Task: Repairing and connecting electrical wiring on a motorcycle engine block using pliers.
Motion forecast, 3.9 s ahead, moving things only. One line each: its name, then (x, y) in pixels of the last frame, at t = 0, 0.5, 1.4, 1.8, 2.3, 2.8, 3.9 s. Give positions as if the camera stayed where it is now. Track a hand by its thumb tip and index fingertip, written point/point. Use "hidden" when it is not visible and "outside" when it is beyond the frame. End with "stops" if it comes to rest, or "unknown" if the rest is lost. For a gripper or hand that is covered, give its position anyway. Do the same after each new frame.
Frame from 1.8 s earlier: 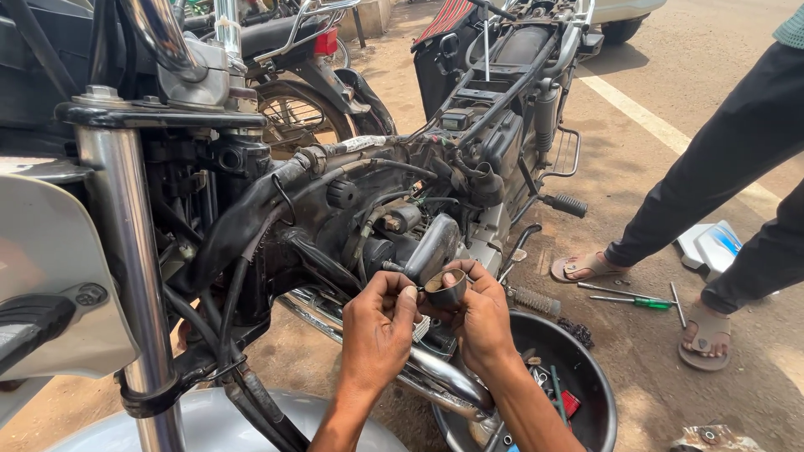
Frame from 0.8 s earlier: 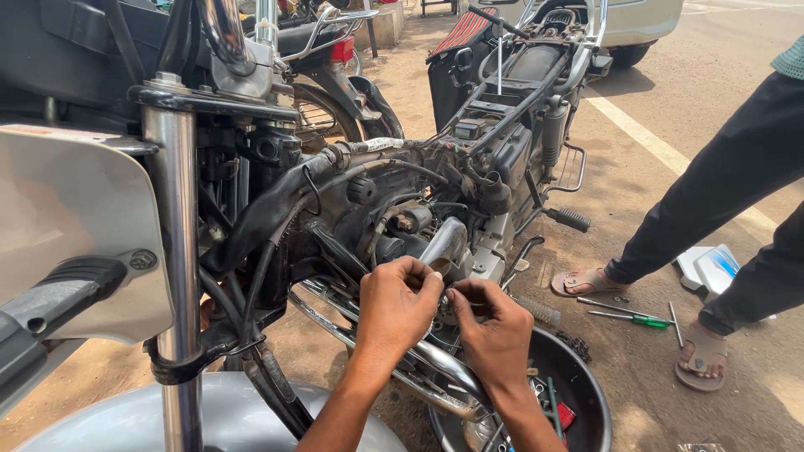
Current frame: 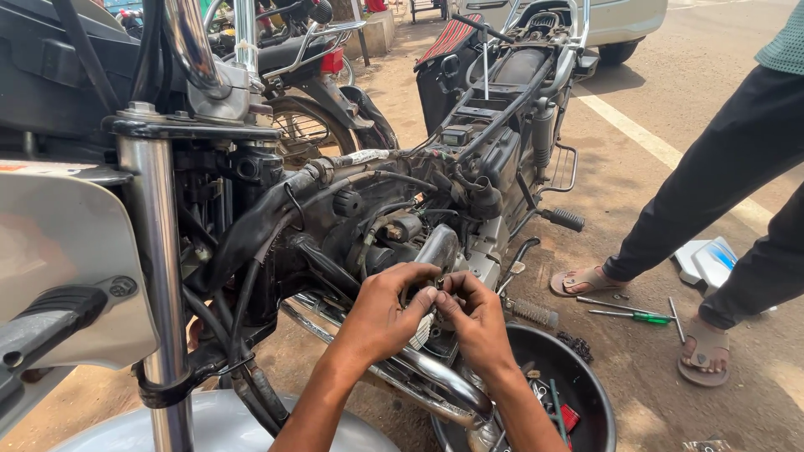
left hand: (433, 291)/(435, 270) (444, 286)/(427, 286) (453, 291)/(449, 288) (450, 295)/(446, 287) (442, 282)/(441, 284) (454, 301)/(445, 286) (434, 283)/(434, 283)
right hand: (436, 294)/(438, 294) (445, 293)/(443, 287) (438, 322)/(442, 296) (442, 323)/(437, 308) (442, 313)/(445, 320) (445, 315)/(442, 319) (437, 304)/(438, 304)

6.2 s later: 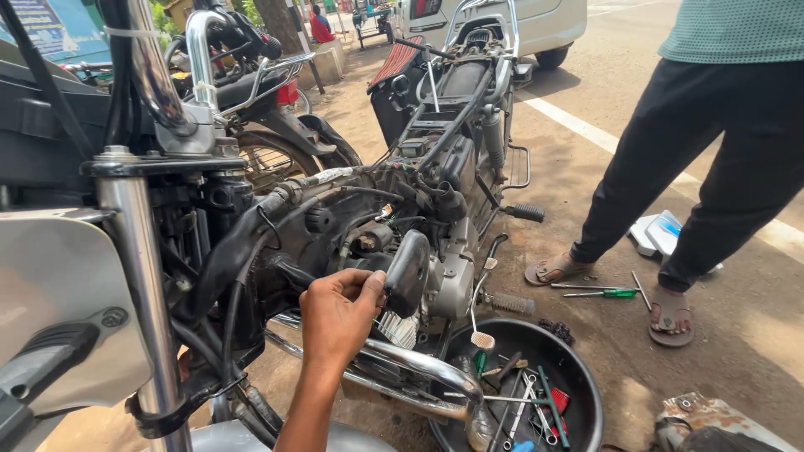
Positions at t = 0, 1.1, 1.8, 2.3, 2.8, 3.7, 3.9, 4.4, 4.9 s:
thin electrical wire: hidden (350, 293) (351, 290) (361, 280) (369, 276) hidden hidden (415, 303) (412, 318)
left hand: (377, 273)/(377, 279) (338, 285)/(341, 288) (346, 279)/(345, 286) (353, 285)/(356, 279) (368, 286)/(362, 269) (394, 295)/(391, 278) (385, 295)/(384, 282) (409, 312)/(409, 304) (402, 311)/(405, 304)

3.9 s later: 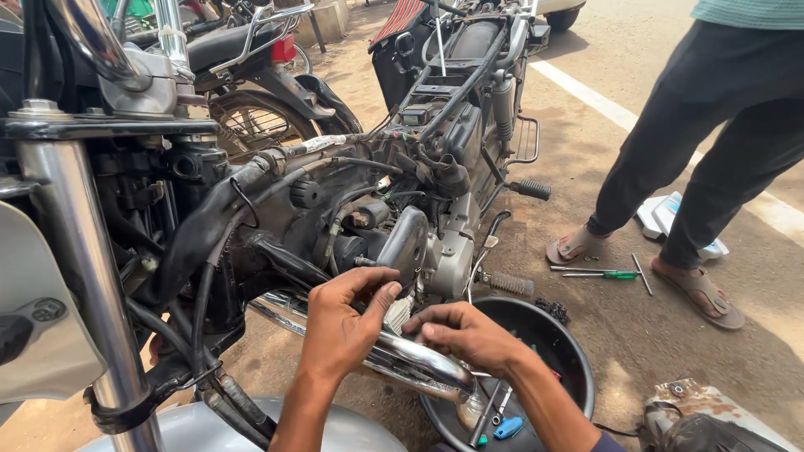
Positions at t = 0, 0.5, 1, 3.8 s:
left hand: (396, 286)/(394, 271) (420, 302)/(420, 294) (412, 302)/(415, 294) (389, 278)/(388, 274)
right hand: (419, 336)/(407, 334) (434, 296)/(427, 286) (434, 312)/(426, 302) (564, 348)/(561, 337)

